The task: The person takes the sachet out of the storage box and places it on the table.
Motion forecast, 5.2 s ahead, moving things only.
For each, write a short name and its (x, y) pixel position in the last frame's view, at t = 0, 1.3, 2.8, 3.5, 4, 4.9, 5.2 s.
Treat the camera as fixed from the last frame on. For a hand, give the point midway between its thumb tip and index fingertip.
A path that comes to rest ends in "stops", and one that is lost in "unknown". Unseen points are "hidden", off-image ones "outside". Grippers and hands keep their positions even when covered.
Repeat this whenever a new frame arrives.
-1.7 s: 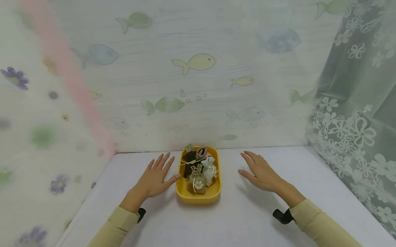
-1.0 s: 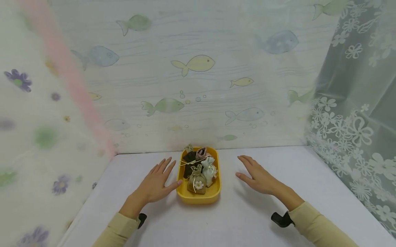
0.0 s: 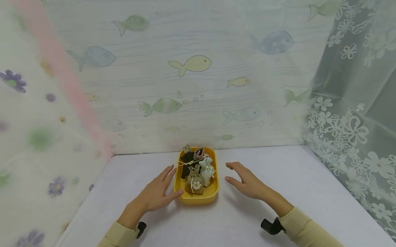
tan burlap sachet with flower: (195, 183) (195, 183) (192, 183) (193, 182) (195, 181) (201, 175) (206, 175)
right hand: (223, 171) (202, 175) (192, 177) (193, 179) (194, 175) (201, 172) (206, 171)

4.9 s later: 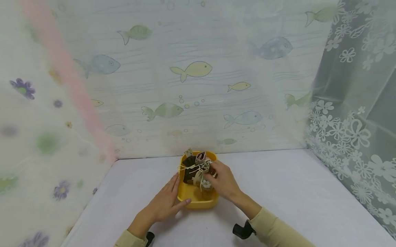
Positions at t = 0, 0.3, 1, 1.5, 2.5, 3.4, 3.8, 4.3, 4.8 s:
tan burlap sachet with flower: (202, 178) (207, 178) (219, 174) (226, 172) (245, 167) (252, 161) stops
right hand: (203, 175) (207, 174) (217, 170) (228, 169) (247, 161) (254, 156) (254, 159) (256, 158) (250, 161)

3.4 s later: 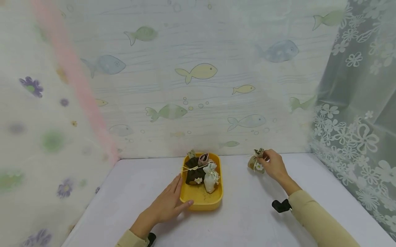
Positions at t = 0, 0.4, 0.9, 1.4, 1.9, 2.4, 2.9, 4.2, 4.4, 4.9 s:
right hand: (258, 159) (257, 162) (259, 161) (253, 164) (228, 170) (215, 173) (210, 174) (208, 174) (209, 172) (210, 169)

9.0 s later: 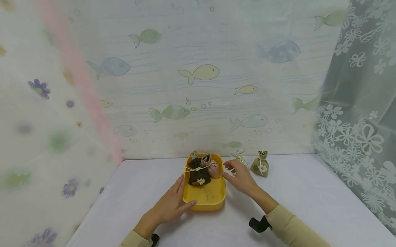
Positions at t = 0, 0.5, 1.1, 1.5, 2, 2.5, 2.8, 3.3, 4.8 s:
dark brown sachet: (199, 174) (199, 174) (197, 173) (196, 174) (196, 177) (196, 175) (199, 171) (211, 168) (239, 173)
right hand: (221, 169) (207, 173) (199, 170) (198, 171) (197, 175) (197, 172) (201, 169) (213, 166) (241, 170)

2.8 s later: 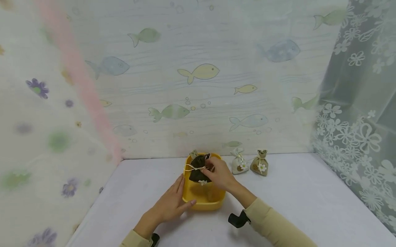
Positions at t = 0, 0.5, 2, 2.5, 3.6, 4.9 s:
dark brown sachet: (199, 170) (211, 168) (239, 172) stops
right hand: (201, 169) (212, 165) (240, 169) (241, 165) (206, 164) (208, 162)

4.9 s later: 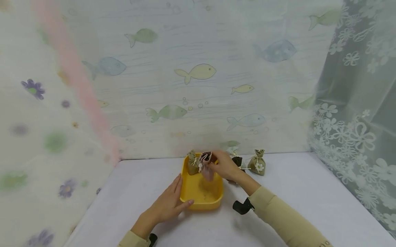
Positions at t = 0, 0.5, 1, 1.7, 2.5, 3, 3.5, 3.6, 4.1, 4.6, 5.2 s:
pink sachet: (207, 168) (222, 170) (243, 176) (261, 177) (260, 184) (261, 178) stops
right hand: (205, 162) (221, 164) (242, 168) (260, 169) (258, 174) (260, 171) (232, 166) (227, 166) (212, 162) (203, 159) (196, 159)

